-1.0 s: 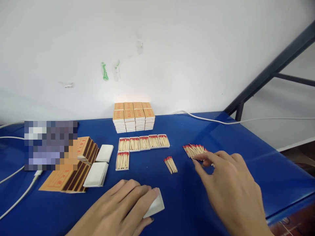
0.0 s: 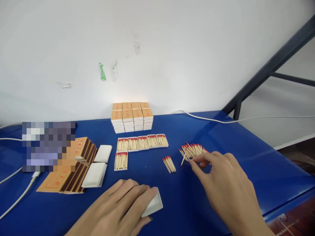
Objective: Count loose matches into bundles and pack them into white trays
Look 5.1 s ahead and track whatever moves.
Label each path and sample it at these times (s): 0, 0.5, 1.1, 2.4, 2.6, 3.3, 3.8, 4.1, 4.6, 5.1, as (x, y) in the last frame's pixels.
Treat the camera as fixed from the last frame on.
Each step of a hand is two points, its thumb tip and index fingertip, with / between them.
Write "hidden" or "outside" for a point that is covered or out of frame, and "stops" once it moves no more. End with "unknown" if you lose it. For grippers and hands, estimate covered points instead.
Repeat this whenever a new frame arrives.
red-tipped match: (185, 155) (172, 164) hidden hidden hidden hidden hidden hidden hidden hidden
red-tipped match: (183, 159) (183, 159) (183, 159) (178, 157) (176, 159) (170, 160) hidden hidden hidden hidden
right hand: (193, 159)/(195, 165) (181, 166)/(181, 173) (184, 161)/(185, 164) (200, 159)/(178, 159) (191, 155)/(179, 157) (169, 159)/(176, 168) (185, 159)/(185, 162) (168, 164)/(169, 170) (167, 163)/(167, 160) (168, 163)/(162, 162)

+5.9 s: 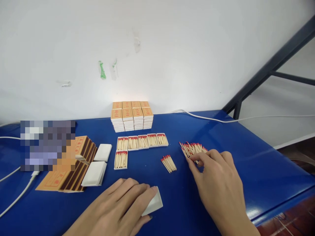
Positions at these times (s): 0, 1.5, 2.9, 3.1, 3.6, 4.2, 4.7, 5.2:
red-tipped match: (184, 150) (168, 164) hidden hidden hidden hidden hidden hidden
red-tipped match: hidden (177, 148) (177, 148) (177, 148) (177, 148) (168, 161) hidden hidden
right hand: (191, 157)/(192, 161) (174, 163)/(175, 173) (171, 170)/(170, 161) (172, 168)/(170, 159) (181, 151)/(183, 149) (173, 162)/(175, 170) (187, 154)/(188, 155) (189, 157)/(188, 161)

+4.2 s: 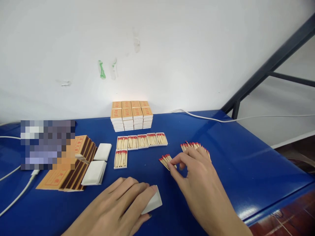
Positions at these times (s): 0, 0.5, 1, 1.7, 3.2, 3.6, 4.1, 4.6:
red-tipped match: hidden (183, 149) (182, 153) (169, 161) hidden hidden hidden hidden
red-tipped match: hidden hidden hidden hidden hidden (186, 149) (178, 155) (167, 161)
right hand: (172, 162)/(174, 169) (187, 153)/(188, 155) (188, 156)/(188, 161) (176, 162)/(175, 169) (180, 162)/(179, 167) (190, 153)/(190, 154) (186, 158)/(185, 162) (176, 162)/(174, 173)

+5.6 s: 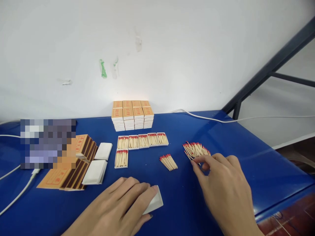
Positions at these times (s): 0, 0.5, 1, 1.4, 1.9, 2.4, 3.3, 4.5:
red-tipped match: (188, 156) (189, 158) (187, 156) (181, 159) (171, 160) hidden hidden hidden
red-tipped match: hidden hidden hidden hidden hidden (195, 157) (173, 159) (171, 156)
right hand: (195, 158)/(195, 161) (197, 159)/(197, 161) (192, 157)/(193, 161) (188, 161)/(186, 167) (177, 160)/(174, 170) (202, 158)/(203, 160) (178, 160)/(180, 165) (171, 155)/(175, 164)

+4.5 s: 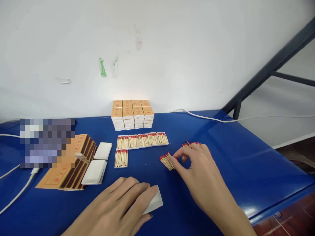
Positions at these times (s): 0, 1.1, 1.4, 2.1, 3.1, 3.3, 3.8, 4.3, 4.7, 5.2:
red-tipped match: (170, 156) (158, 165) (168, 160) hidden hidden hidden hidden hidden hidden hidden
red-tipped match: hidden hidden hidden (186, 149) (171, 159) (168, 160) hidden hidden hidden hidden
red-tipped match: hidden hidden hidden hidden hidden hidden hidden (186, 147) (185, 149) (174, 157)
right hand: (170, 155)/(175, 163) (164, 164)/(164, 172) (172, 159)/(171, 168) (189, 151)/(190, 152) (179, 160)/(177, 166) (176, 160)/(173, 169) (191, 147)/(192, 150) (191, 148)/(190, 150) (192, 149)/(190, 154) (178, 158)/(180, 166)

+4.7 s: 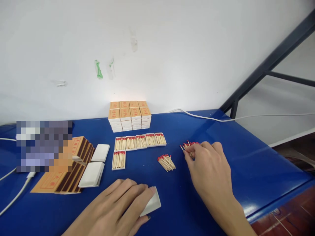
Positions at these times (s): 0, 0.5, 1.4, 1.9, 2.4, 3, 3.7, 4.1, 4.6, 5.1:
red-tipped match: (183, 149) (171, 158) (165, 159) hidden hidden hidden hidden hidden hidden hidden
red-tipped match: hidden hidden hidden hidden hidden hidden (188, 146) (187, 146) (189, 152) (170, 160)
right hand: (189, 150)/(187, 154) (175, 158)/(177, 167) (169, 157)/(165, 160) (196, 155)/(196, 154) (158, 162)/(177, 154) (162, 162)/(162, 165) (190, 150)/(193, 154) (188, 150)/(191, 156) (193, 153)/(195, 159) (177, 163)/(178, 167)

